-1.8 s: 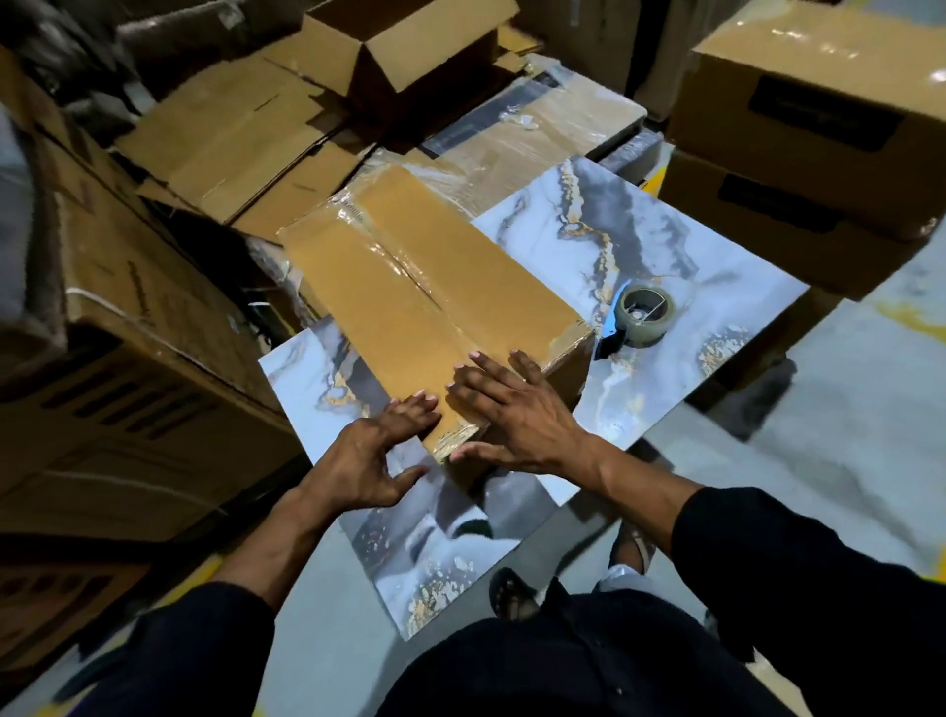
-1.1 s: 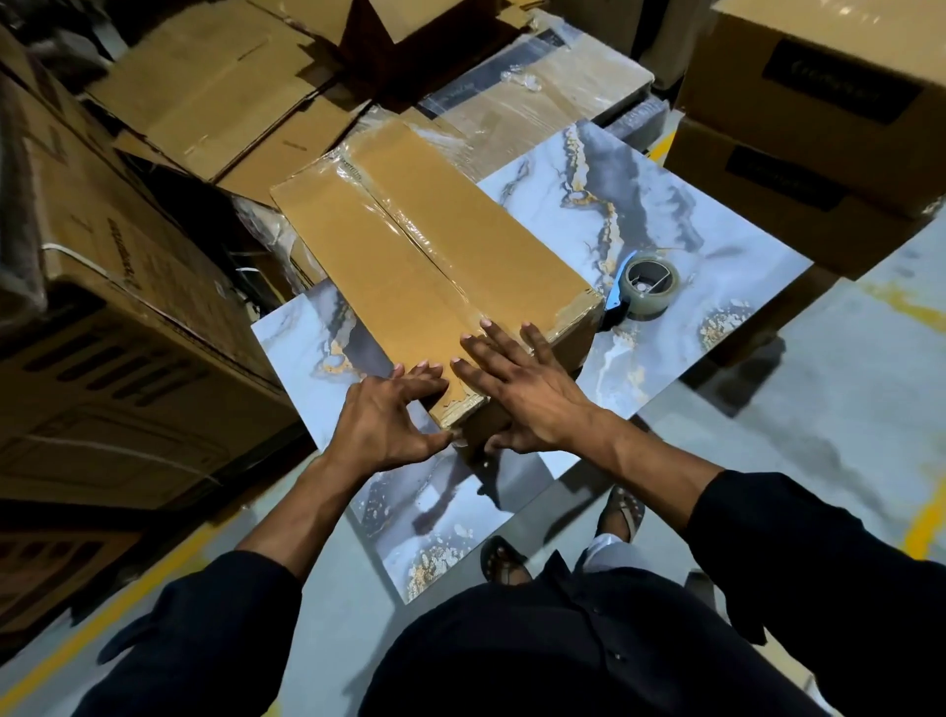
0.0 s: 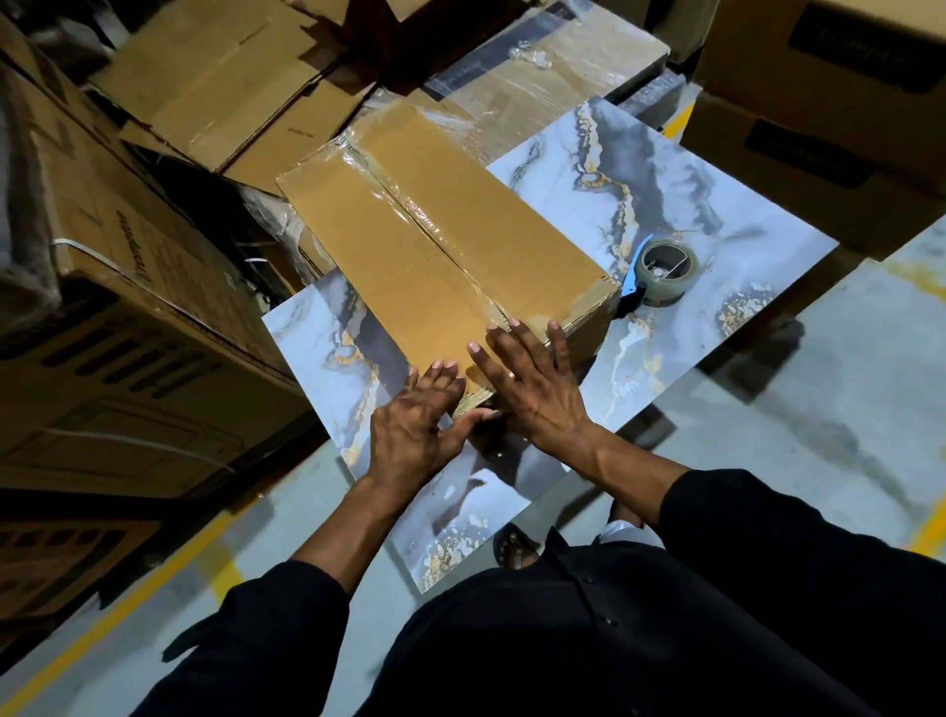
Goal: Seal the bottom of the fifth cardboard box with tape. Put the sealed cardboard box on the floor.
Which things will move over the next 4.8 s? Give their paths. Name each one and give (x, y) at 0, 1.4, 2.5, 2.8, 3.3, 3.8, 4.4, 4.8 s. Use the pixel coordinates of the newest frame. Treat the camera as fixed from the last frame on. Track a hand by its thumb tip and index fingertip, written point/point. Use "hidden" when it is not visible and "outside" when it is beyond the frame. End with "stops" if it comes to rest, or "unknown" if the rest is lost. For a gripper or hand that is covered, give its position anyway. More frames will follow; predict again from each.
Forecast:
taped brown cardboard box: (446, 260) (446, 260) (492, 229) (607, 92) outside outside outside outside
left hand: (477, 401)/(459, 379) (444, 379)/(440, 364) (420, 246)/(434, 272) (514, 115)/(517, 163) outside outside outside outside
right hand: (498, 402)/(480, 333) (479, 396)/(493, 326) (527, 166)/(514, 151) (653, 35)/(633, 10) outside outside outside outside

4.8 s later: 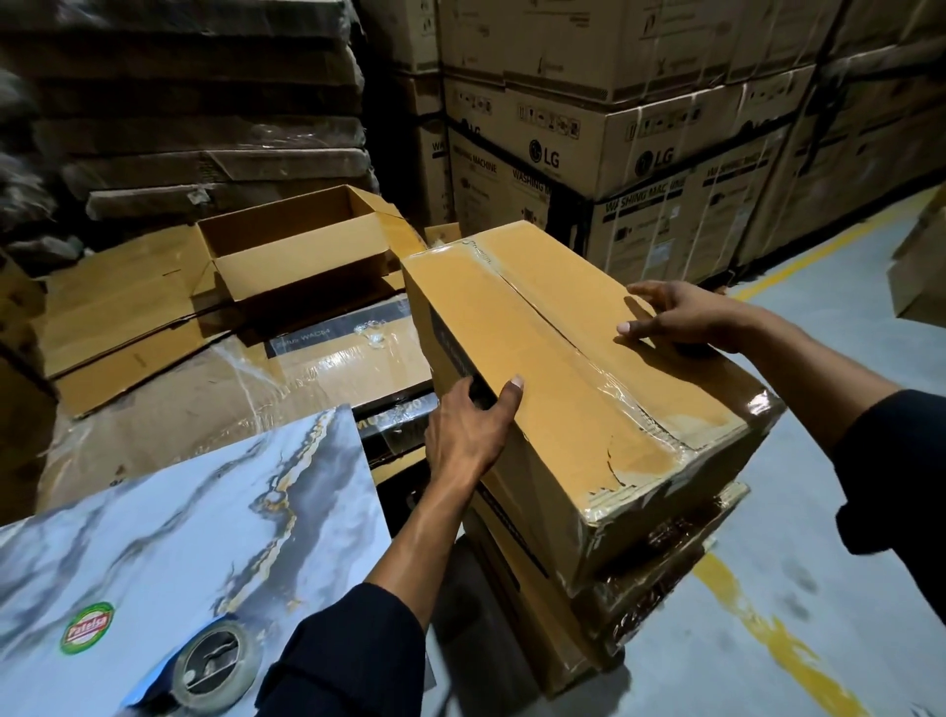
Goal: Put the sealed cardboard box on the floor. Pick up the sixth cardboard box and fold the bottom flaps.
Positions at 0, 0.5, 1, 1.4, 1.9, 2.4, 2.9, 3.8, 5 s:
taped brown cardboard box: (581, 384) (447, 317) stops
brown cardboard box with loose flaps: (299, 254) (299, 254) (299, 254) (299, 254) (295, 258) (296, 258) (256, 291) (272, 291) (97, 474)
left hand: (522, 371)/(497, 387) (349, 400)/(336, 398) (200, 375)/(197, 383) (191, 358)/(193, 359) (184, 394)/(189, 393) (188, 390)/(189, 389) (161, 372)/(182, 383) (169, 357)/(176, 369) outside
right hand: (621, 332)/(630, 286) (469, 314)/(463, 275) (216, 326)/(227, 313) (242, 311)/(240, 309) (233, 303)/(242, 303) (241, 294)/(242, 293) (219, 348)/(218, 350) (246, 312)/(244, 309) outside

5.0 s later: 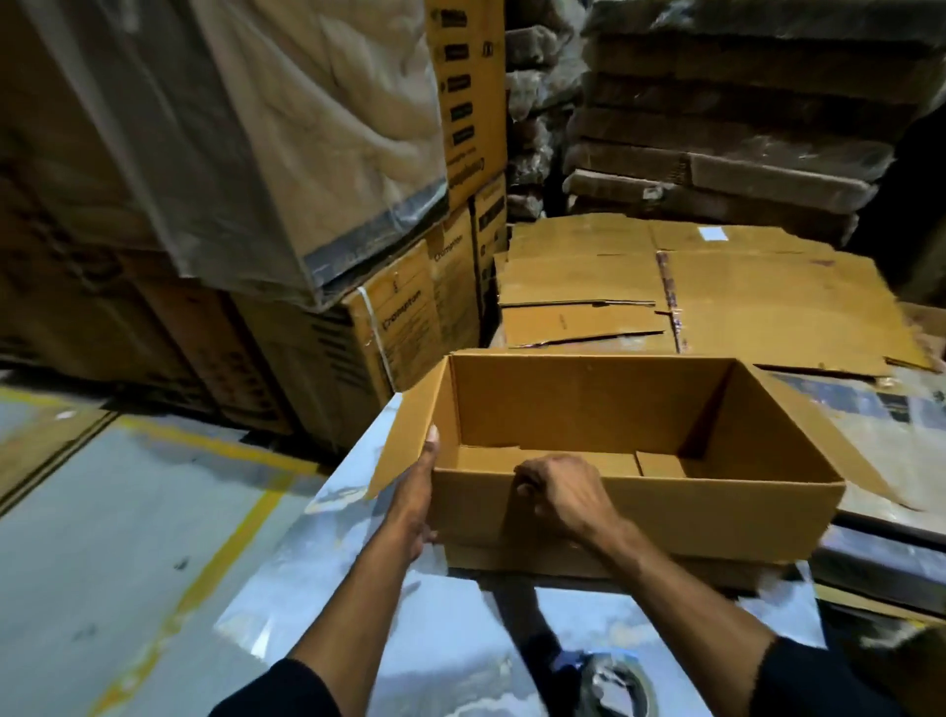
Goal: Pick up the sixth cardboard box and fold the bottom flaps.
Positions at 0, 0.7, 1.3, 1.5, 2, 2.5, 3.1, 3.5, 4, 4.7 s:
brown cardboard box with loose flaps: (621, 458) (439, 507) (459, 510) (456, 516) (453, 503) (465, 502) (453, 469) (478, 472) (479, 461) (471, 431)
left hand: (432, 424)/(417, 456) (256, 465)/(243, 460) (467, 514)/(438, 456) (484, 515)/(454, 469) (479, 515)/(455, 479) (475, 513)/(456, 490) (476, 470)/(481, 446) (484, 438)/(463, 398) (457, 426)/(443, 379) (452, 428)/(447, 384)
right hand: (533, 490)/(518, 471) (333, 510)/(357, 494) (548, 493)/(556, 482) (694, 549)/(713, 542) (630, 536)/(703, 511) (549, 710)/(549, 549) (565, 565)/(537, 532) (561, 444)/(545, 397) (526, 434)/(524, 403) (457, 347)/(482, 371)

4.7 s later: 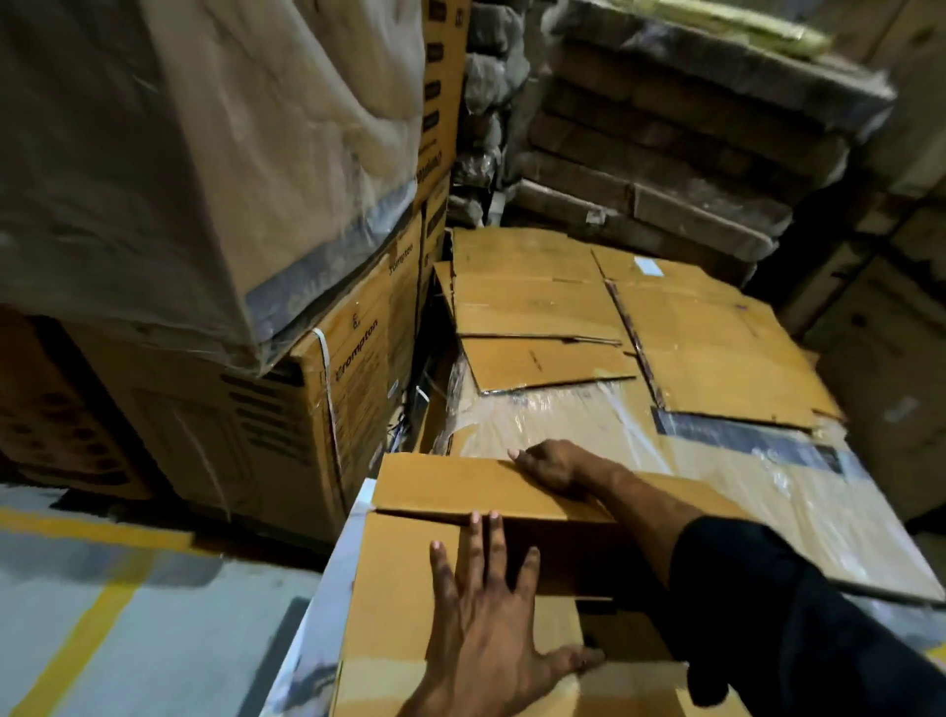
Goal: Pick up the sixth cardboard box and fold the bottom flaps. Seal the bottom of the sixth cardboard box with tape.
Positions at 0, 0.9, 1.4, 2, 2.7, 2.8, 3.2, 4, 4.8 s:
blue tape dispenser with tape roll: outside outside outside outside outside outside outside (646, 686) (577, 665)
brown cardboard box with loose flaps: (554, 591) (609, 675) (578, 694) stops
left hand: (593, 644)/(532, 533) (634, 711)/(568, 615) outside/(574, 610) outside/(750, 678) outside/(755, 682) outside/(758, 683) outside/(697, 645) (473, 667)/(554, 701) (495, 624)/(508, 654)
right hand: (508, 449)/(528, 473) (704, 674)/(682, 611) (788, 713)/(759, 636) outside outside outside outside outside/(703, 643) outside/(598, 620)

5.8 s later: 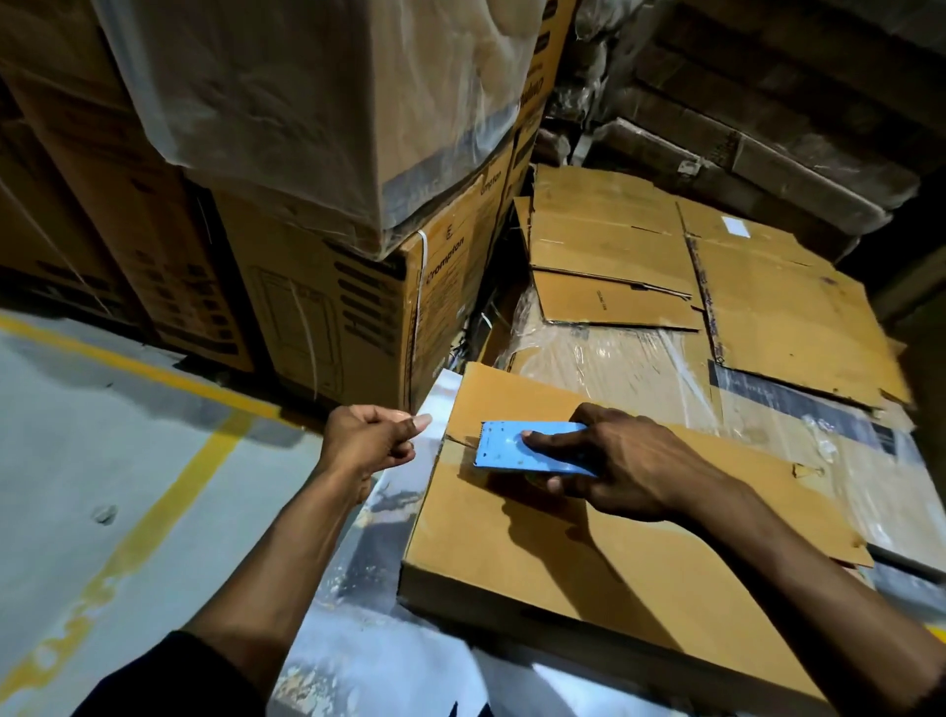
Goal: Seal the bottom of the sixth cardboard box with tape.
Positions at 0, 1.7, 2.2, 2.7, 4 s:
blue tape dispenser with tape roll: (544, 455) (544, 447) (544, 447) (517, 450) (562, 473)
left hand: (426, 421)/(408, 425) (398, 463)/(396, 464) (375, 455)/(383, 462) (384, 426)/(435, 439) (516, 512)/(494, 432)

